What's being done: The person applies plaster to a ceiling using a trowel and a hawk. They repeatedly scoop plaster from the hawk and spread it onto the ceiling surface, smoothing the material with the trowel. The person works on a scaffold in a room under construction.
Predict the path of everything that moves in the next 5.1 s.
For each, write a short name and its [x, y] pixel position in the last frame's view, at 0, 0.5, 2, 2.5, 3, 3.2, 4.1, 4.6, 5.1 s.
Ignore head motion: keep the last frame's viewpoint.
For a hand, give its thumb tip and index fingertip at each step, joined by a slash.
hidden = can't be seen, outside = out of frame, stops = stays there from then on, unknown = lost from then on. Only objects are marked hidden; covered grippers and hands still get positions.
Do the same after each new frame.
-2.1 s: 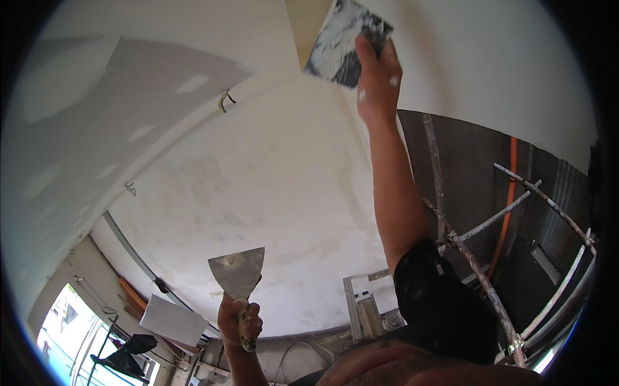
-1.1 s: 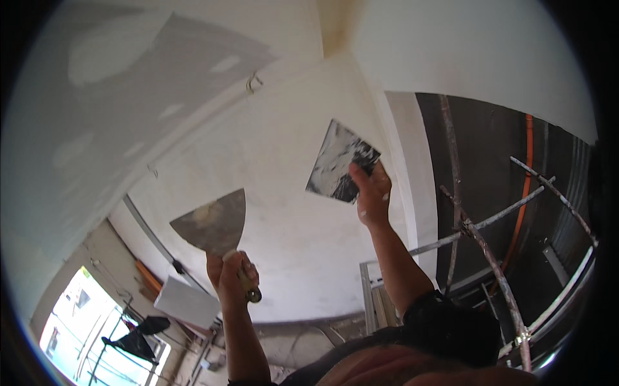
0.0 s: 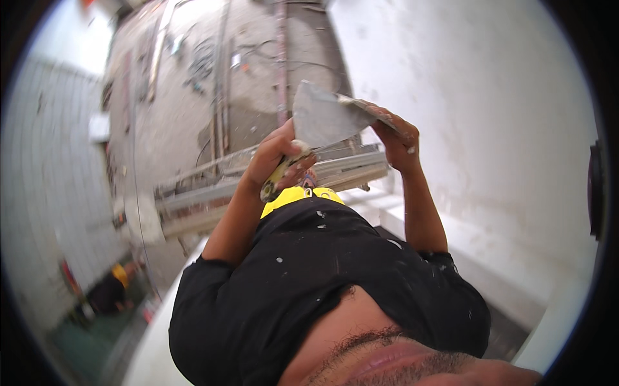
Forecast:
wide putty knife with handle: [317, 125] [217, 174] [232, 308] [232, 295] [242, 264] [235, 266] [228, 309] [211, 326] [191, 354]
rectangular steel plaster scraper: [366, 109] [254, 151] [91, 243] [184, 173] [226, 205] [238, 226] [126, 256] [158, 220] [141, 228]
left hand: [295, 152]/[319, 119] [245, 185]/[229, 176] [248, 304]/[234, 304] [248, 296]/[233, 289] [260, 260]/[249, 249] [250, 262]/[243, 253] [238, 306]/[237, 302] [225, 326]/[228, 333] [199, 357]/[200, 364]
right hand: [376, 122]/[371, 107] [283, 138]/[258, 140] [106, 237]/[101, 233] [192, 167]/[184, 164] [230, 194]/[231, 198] [242, 217]/[238, 217] [126, 248]/[126, 246] [157, 216]/[157, 213] [141, 224]/[139, 220]

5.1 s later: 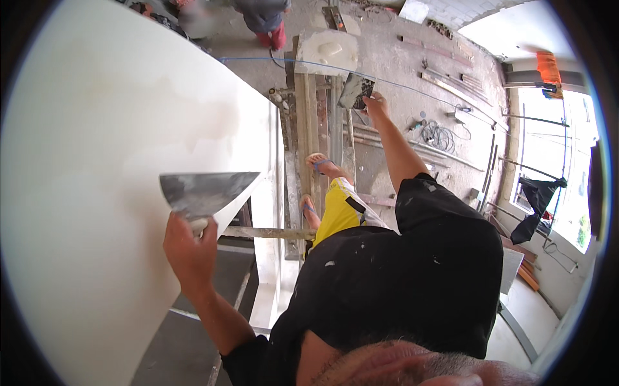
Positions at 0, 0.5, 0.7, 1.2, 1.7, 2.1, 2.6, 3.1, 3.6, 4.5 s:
wide putty knife with handle: [205, 196] [202, 197] [201, 191] [213, 170] [224, 157] [287, 95] [281, 79] [283, 83] [296, 41] [303, 57]
rectangular steel plaster scraper: [356, 92] [353, 100] [353, 111] [344, 97] [414, 114] [388, 70] [398, 77] [400, 83] [357, 68] [342, 65]
left hand: [208, 219]/[191, 219] [207, 222]/[187, 223] [208, 219]/[187, 219] [208, 206]/[186, 193] [225, 189]/[206, 181] [290, 123]/[272, 126] [283, 106]/[271, 107] [286, 108]/[279, 112] [297, 53]/[289, 54] [306, 65]/[299, 68]
right hand: [363, 97]/[365, 93] [357, 99]/[360, 96] [357, 111]/[359, 109] [351, 94]/[355, 90] [421, 113]/[425, 116] [399, 67]/[399, 68] [409, 76]/[410, 76] [407, 87]/[410, 91] [364, 66]/[364, 65] [348, 103]/[347, 95]

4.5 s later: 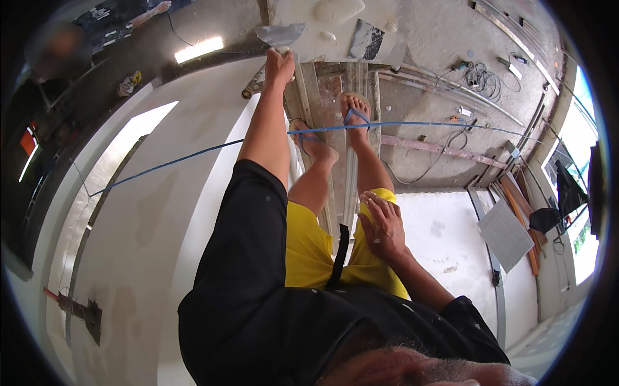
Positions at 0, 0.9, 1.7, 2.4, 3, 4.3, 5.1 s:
wide putty knife with handle: [280, 38] [293, 34] stops
left hand: [291, 52]/[279, 55] [324, 161]/[324, 137] outside outside outside outside outside
right hand: [363, 217]/[365, 197] [360, 194]/[360, 173] [218, 172]/[220, 154] [55, 273]/[62, 258] [47, 264]/[55, 266] [307, 169]/[313, 150] [408, 273]/[413, 261]

